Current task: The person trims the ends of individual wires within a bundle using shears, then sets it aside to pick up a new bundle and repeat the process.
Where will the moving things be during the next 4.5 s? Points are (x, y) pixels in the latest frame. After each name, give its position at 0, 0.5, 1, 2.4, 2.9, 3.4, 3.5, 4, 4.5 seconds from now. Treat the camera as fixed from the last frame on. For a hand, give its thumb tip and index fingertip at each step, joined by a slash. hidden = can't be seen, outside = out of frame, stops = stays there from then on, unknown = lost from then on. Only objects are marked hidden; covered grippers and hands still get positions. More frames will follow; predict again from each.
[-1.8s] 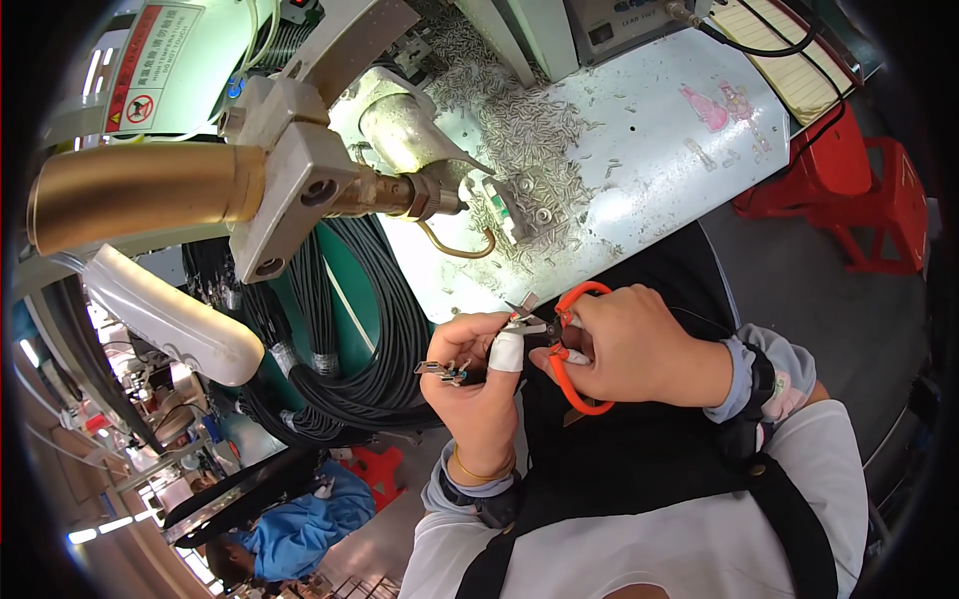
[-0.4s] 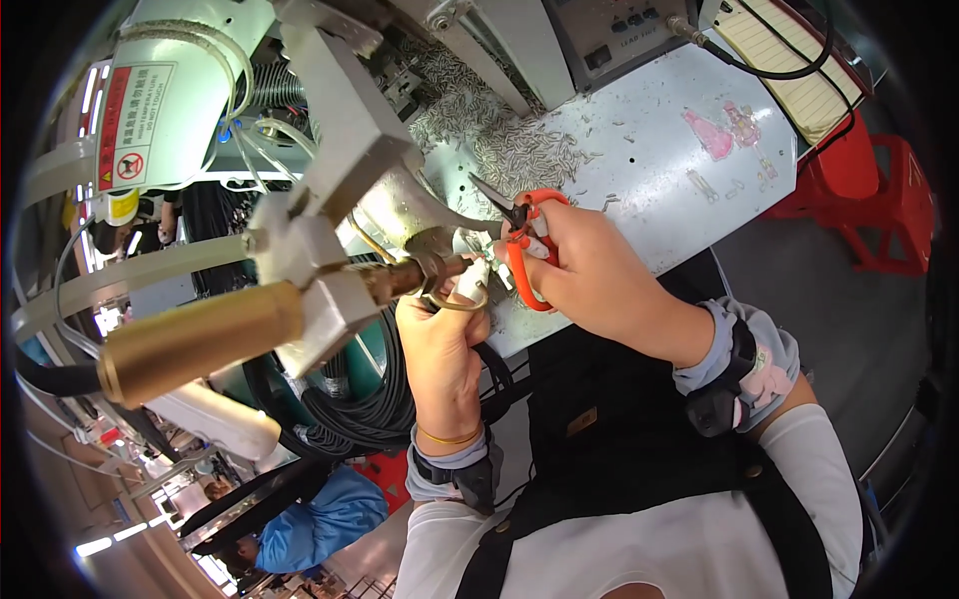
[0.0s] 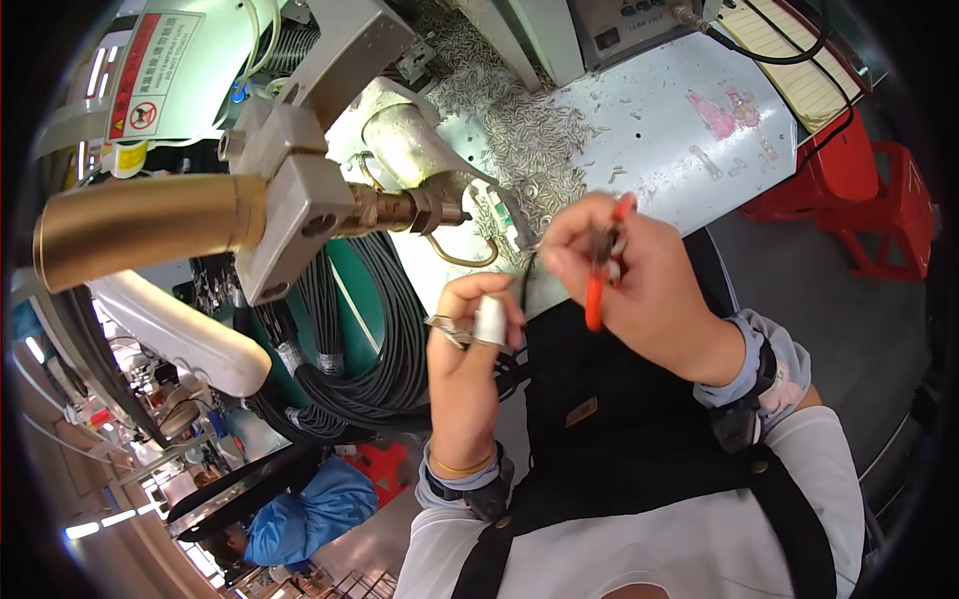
orange-handled shears: (602, 255) (593, 278) (595, 302) (593, 359) (573, 336) (574, 316) (581, 280) (524, 189) (525, 192)
small bunch of black cables: (506, 364) (475, 404) (488, 383) (495, 381) (477, 383) (459, 325) (495, 344) (492, 328) (492, 331)
left hand: (505, 310)/(503, 278) (558, 360)/(554, 328) (539, 359)/(515, 336) (530, 353)/(519, 341) (518, 345)/(501, 333) (498, 299)/(487, 285) (489, 273)/(481, 258) (473, 240)/(476, 228) (473, 248)/(475, 235)
right hand: (560, 261)/(563, 257) (544, 332)/(561, 329) (554, 310)/(577, 317) (564, 349)/(554, 335) (560, 358)/(589, 329) (553, 335)/(579, 331) (546, 297)/(566, 302) (526, 216)/(541, 214) (526, 219)/(538, 220)

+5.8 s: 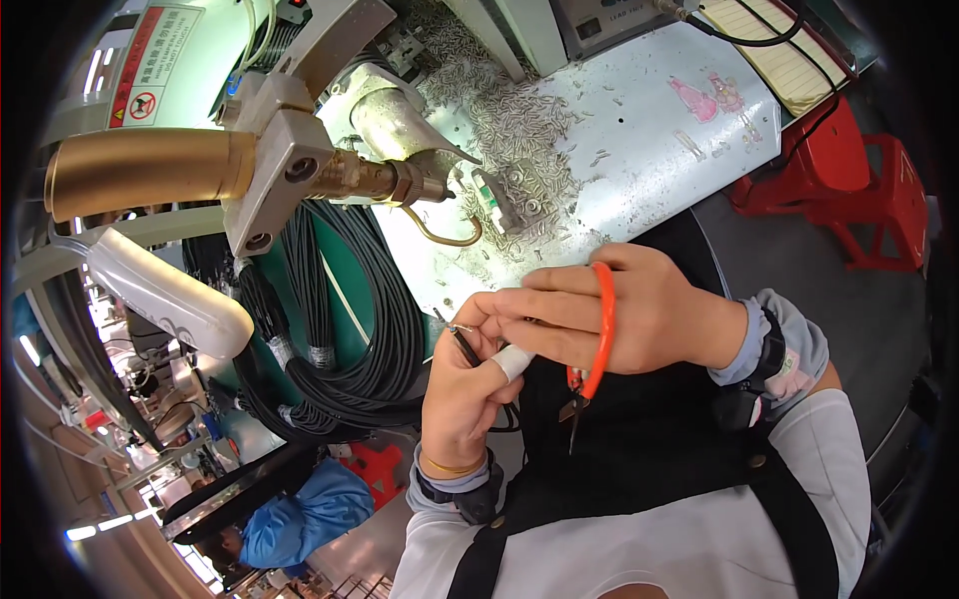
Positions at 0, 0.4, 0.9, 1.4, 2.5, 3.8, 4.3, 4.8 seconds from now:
orange-handled shears: (589, 374) (601, 359) (599, 356) (580, 370) (558, 325) (510, 171) (560, 281) (568, 284)
small bunch of black cables: (474, 356) (470, 353) (471, 354) (497, 362) (456, 365) (478, 314) (442, 390) (489, 347)
left hand: (519, 343)/(510, 316) (524, 334)/(517, 321) (522, 325)/(516, 321) (526, 332)/(508, 314) (496, 319)/(486, 316) (456, 231)/(462, 220) (520, 300)/(545, 295) (511, 327)/(493, 313)
right hand: (541, 332)/(530, 313) (556, 324)/(553, 311) (556, 318)/(550, 301) (559, 305)/(553, 302) (546, 343)/(573, 331) (503, 192)/(519, 201) (528, 283)/(541, 286) (544, 321)/(549, 319)

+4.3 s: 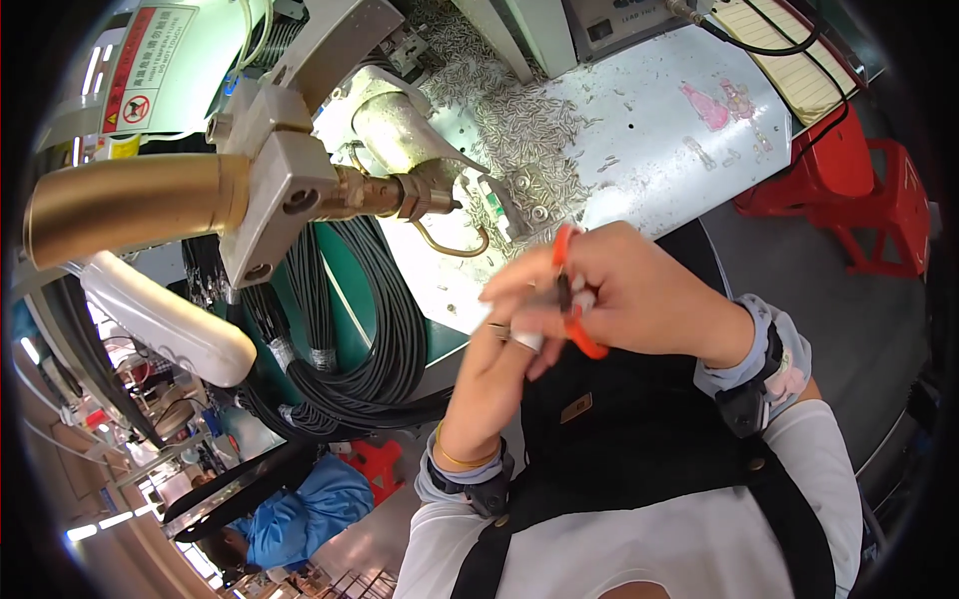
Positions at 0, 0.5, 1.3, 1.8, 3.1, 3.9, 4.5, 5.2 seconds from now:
orange-handled shears: (566, 292) (573, 293) (592, 377) (601, 309) (520, 167) (527, 193) (607, 272) (506, 372)
small bunch of black cables: (447, 400) (491, 349) (499, 351) (496, 358) (482, 338) (483, 344) (480, 378) (480, 378)
black cable bundle with metal connectors: (400, 326) (400, 326) (400, 326) (400, 326) (400, 326) (400, 326) (400, 326) (288, 379)
left hand: (525, 309)/(550, 303) (516, 336)/(497, 322) (525, 353)/(517, 333) (517, 345)/(495, 332) (459, 234)/(470, 219) (471, 254)/(473, 227) (436, 327)/(365, 308) (340, 359)/(328, 327)
right hand: (534, 294)/(546, 296) (549, 330)/(554, 327) (558, 331)/(549, 321) (540, 321)/(548, 316) (510, 203)/(530, 212) (512, 219)/(533, 223) (558, 287)/(574, 296) (480, 383)/(478, 370)

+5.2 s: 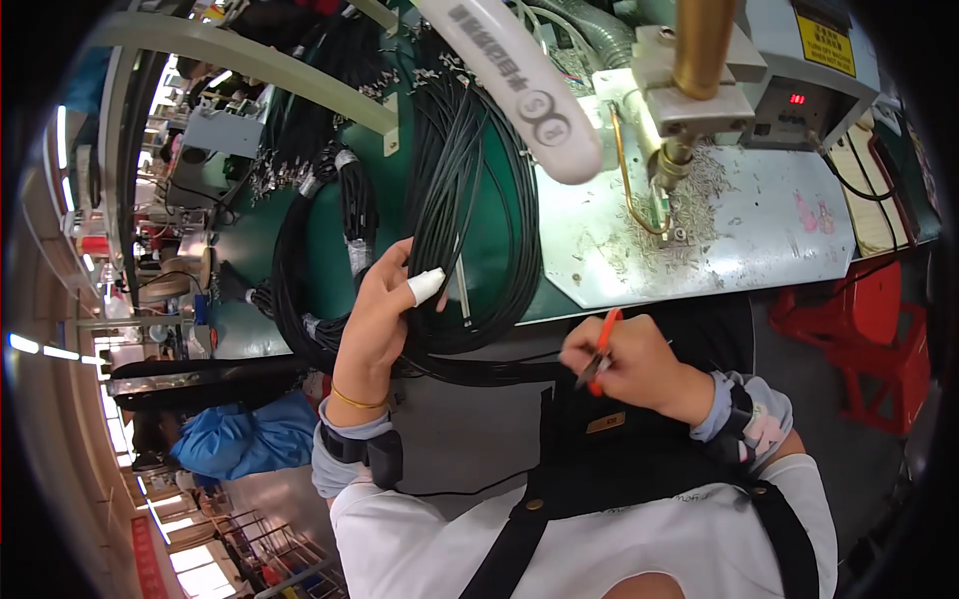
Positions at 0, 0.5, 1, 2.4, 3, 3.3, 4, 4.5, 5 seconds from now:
orange-handled shears: (599, 355) (517, 369) (470, 308) (545, 402) (553, 406) (571, 387) (582, 380) (597, 372) (712, 403)
black cable bundle with metal connectors: (429, 262) (389, 277) (214, 341) (463, 448) (473, 440) (490, 403) (522, 379) (535, 369) (614, 371)
left hand: (450, 280)/(441, 249) (414, 250)/(431, 259) (133, 323)/(140, 301) (475, 423)/(465, 344) (434, 408)/(443, 361) (530, 396)/(514, 340) (547, 366)/(545, 339) (570, 365)/(573, 345) (632, 378)/(629, 359)
right hand: (571, 358)/(574, 345) (481, 341)/(471, 327) (476, 315)/(473, 303) (495, 429)/(499, 398) (519, 431)/(513, 424) (533, 415)/(537, 400) (558, 398)/(568, 381) (575, 392)/(572, 363) (655, 398)/(649, 326)

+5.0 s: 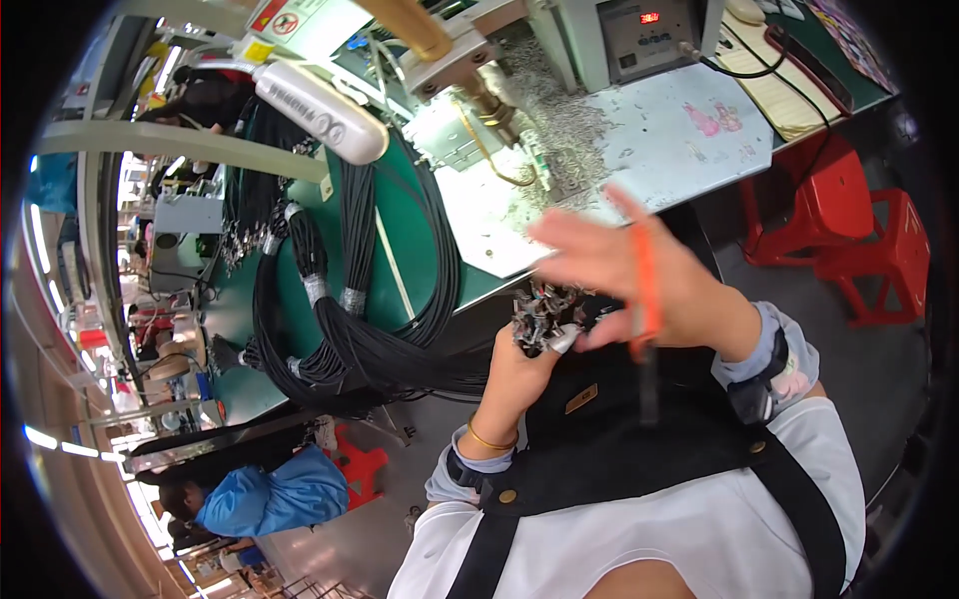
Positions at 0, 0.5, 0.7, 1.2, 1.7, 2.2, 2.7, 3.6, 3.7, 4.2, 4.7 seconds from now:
orange-handled shears: (646, 322) (607, 336) (630, 258) (605, 254) (619, 261) (618, 262) (615, 303) (587, 290) (596, 272) (607, 277) (611, 303)
black cable bundle with metal connectors: (542, 320) (547, 323) (533, 297) (538, 293) (549, 280) (551, 292) (522, 276) (519, 296) (515, 301) (502, 294) (534, 297)
left hand: (571, 327)/(568, 311) (591, 303)/(586, 274) (569, 304)/(567, 294) (562, 298)/(546, 274) (572, 288)/(566, 272) (576, 283)/(566, 273) (562, 285)/(559, 278) (556, 293)/(534, 274) (556, 294)/(534, 275) (548, 292)/(534, 276) (562, 295)/(552, 276)
right hand: (584, 333)/(549, 264) (581, 349)/(537, 306) (585, 277)/(571, 250) (584, 266)/(593, 262) (590, 245)/(597, 271) (583, 264)/(594, 289) (581, 280)/(553, 268) (578, 282)/(571, 268) (582, 281)/(573, 268) (580, 277)/(565, 257) (582, 273)/(568, 260)

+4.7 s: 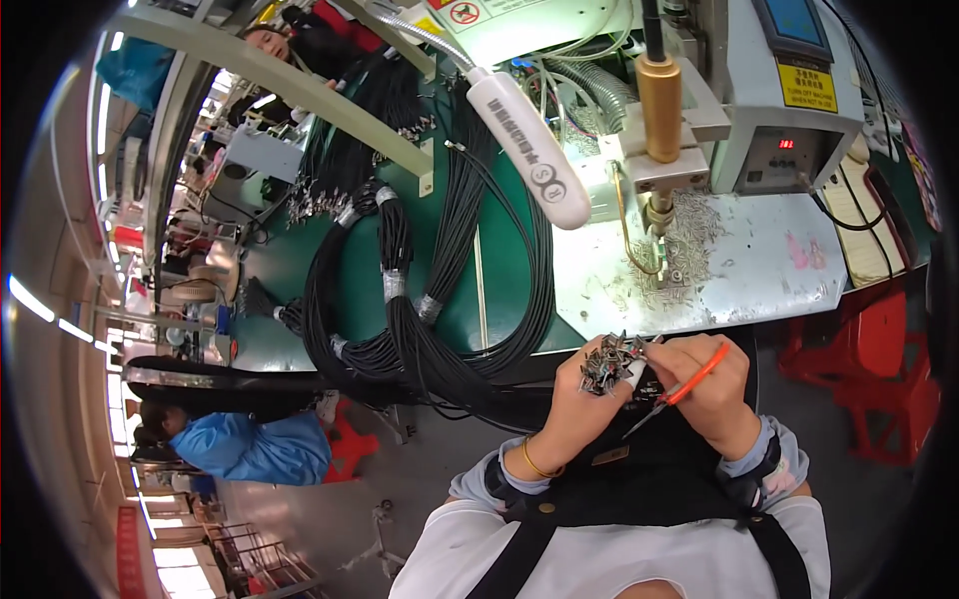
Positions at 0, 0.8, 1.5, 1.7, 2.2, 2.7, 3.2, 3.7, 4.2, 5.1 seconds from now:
orange-handled shears: (677, 394) (691, 361) (687, 380) (692, 369) (695, 369) (685, 398) (690, 388) (701, 370) (691, 362) (693, 362)

